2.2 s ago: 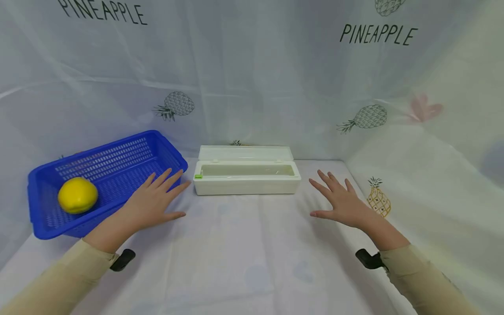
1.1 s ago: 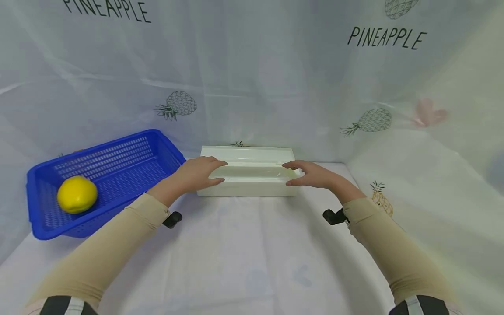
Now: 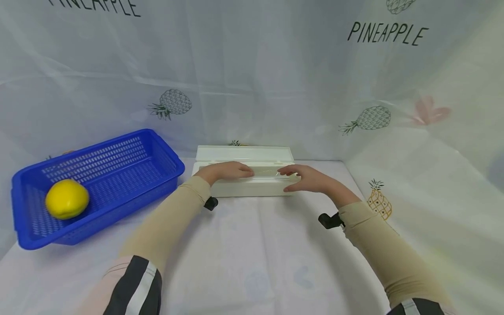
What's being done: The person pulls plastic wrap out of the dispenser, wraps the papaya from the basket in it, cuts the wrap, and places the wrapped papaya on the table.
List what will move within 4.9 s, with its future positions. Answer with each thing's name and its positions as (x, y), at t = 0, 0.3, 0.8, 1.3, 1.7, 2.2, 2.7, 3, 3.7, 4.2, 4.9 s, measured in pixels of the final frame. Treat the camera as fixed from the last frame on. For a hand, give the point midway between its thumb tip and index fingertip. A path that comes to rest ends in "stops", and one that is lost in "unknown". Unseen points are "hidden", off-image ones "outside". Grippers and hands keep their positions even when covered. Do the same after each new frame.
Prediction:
clear plastic wrap: (258, 173) (260, 173) (261, 174) (257, 173) (258, 174) (262, 174) (262, 173) (261, 173) (252, 173) (247, 172) (248, 170)
left hand: (254, 174) (256, 174) (255, 173) (255, 170) (252, 175) (253, 175) (250, 174) (244, 176) (216, 177) (207, 173) (206, 164)
right hand: (283, 182) (283, 182) (277, 173) (266, 172) (270, 176) (277, 175) (278, 174) (282, 174) (285, 174) (288, 172) (288, 166)

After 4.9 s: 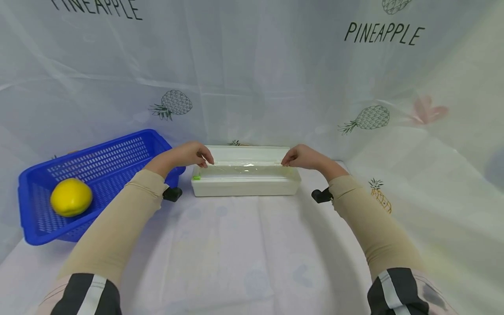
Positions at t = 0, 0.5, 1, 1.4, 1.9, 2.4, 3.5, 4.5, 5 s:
clear plastic wrap: (247, 169) (246, 166) (248, 163) (248, 161) (249, 157) (249, 152) (251, 142) (253, 131) (253, 127)
left hand: (206, 164) (207, 162) (207, 152) (208, 146) (207, 138) (206, 129) (205, 113) (204, 88) (200, 77)
right hand: (287, 165) (288, 164) (292, 158) (296, 152) (298, 148) (300, 140) (306, 122) (316, 99) (320, 88)

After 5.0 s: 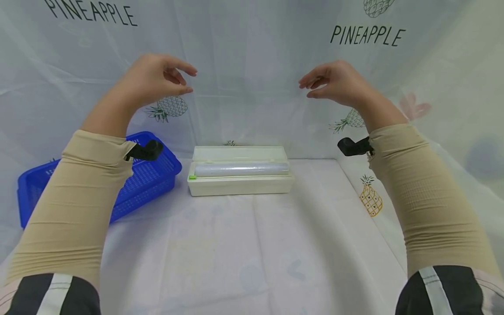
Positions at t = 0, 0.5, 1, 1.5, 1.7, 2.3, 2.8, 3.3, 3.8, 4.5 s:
clear plastic wrap: (244, 126) (246, 128) (251, 135) (251, 157) (249, 168) (249, 191) (248, 208) (246, 222) (244, 222) (235, 227)
left hand: (193, 79) (193, 87) (194, 109) (180, 140) (175, 159) (179, 217) (184, 260) (189, 282) (193, 287) (182, 255)
right hand: (307, 88) (309, 94) (320, 112) (337, 151) (342, 167) (349, 201) (336, 226) (317, 246) (307, 255) (296, 236)

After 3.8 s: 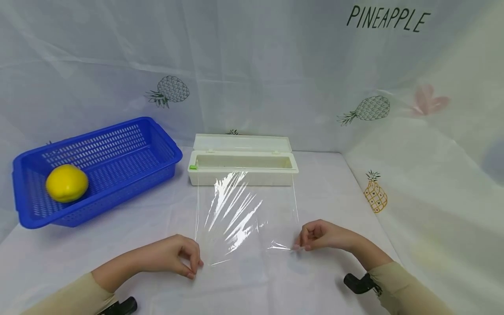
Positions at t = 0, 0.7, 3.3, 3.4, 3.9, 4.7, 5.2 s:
yellow papaya: (67, 184) (67, 184) (82, 181) (85, 181) (97, 161) (175, 173) (220, 175)
clear plastic wrap: (247, 217) (238, 225) stops
left hand: (192, 282) (181, 248) (85, 186) (87, 187) (102, 168) (173, 186) (220, 188)
right hand: (310, 252) (300, 232) (229, 201) (229, 202) (232, 198) (235, 198) (235, 193)

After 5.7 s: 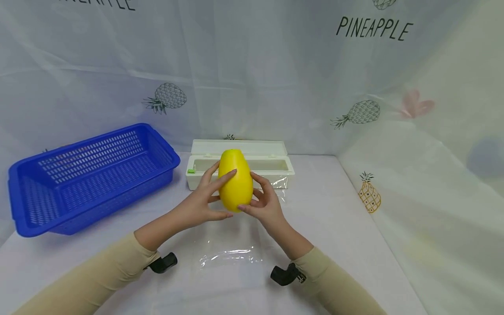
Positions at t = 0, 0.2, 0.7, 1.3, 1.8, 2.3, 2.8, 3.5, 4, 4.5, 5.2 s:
yellow papaya: (235, 181) (236, 187) (244, 193) (247, 205) stops
left hand: (233, 193) (232, 191) (233, 192) (234, 207) (233, 208) (230, 204) (216, 214) (205, 263) (196, 274) (194, 274) (195, 269)
right hand: (243, 190) (247, 194) (257, 193) (263, 202) (261, 203) (262, 203) (266, 205) (292, 240) (298, 259) (298, 258) (300, 255)

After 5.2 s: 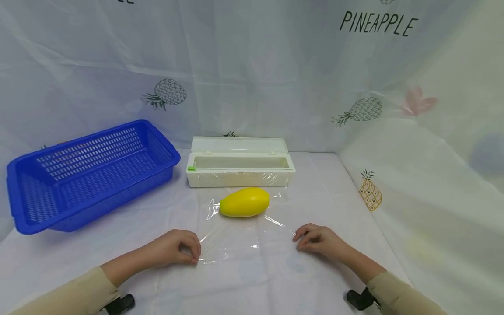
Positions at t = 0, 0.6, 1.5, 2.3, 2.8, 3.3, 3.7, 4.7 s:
yellow papaya: (245, 202) (245, 202) (245, 202) (244, 195) stops
clear plastic wrap: (246, 224) (247, 217) (246, 200) (244, 190) stops
left hand: (196, 268) (195, 240) (192, 207) (199, 181) (203, 183) (203, 191) (203, 188) (239, 191)
right hand: (301, 253) (306, 232) (302, 204) (292, 185) (289, 183) (283, 188) (283, 186) (250, 192)

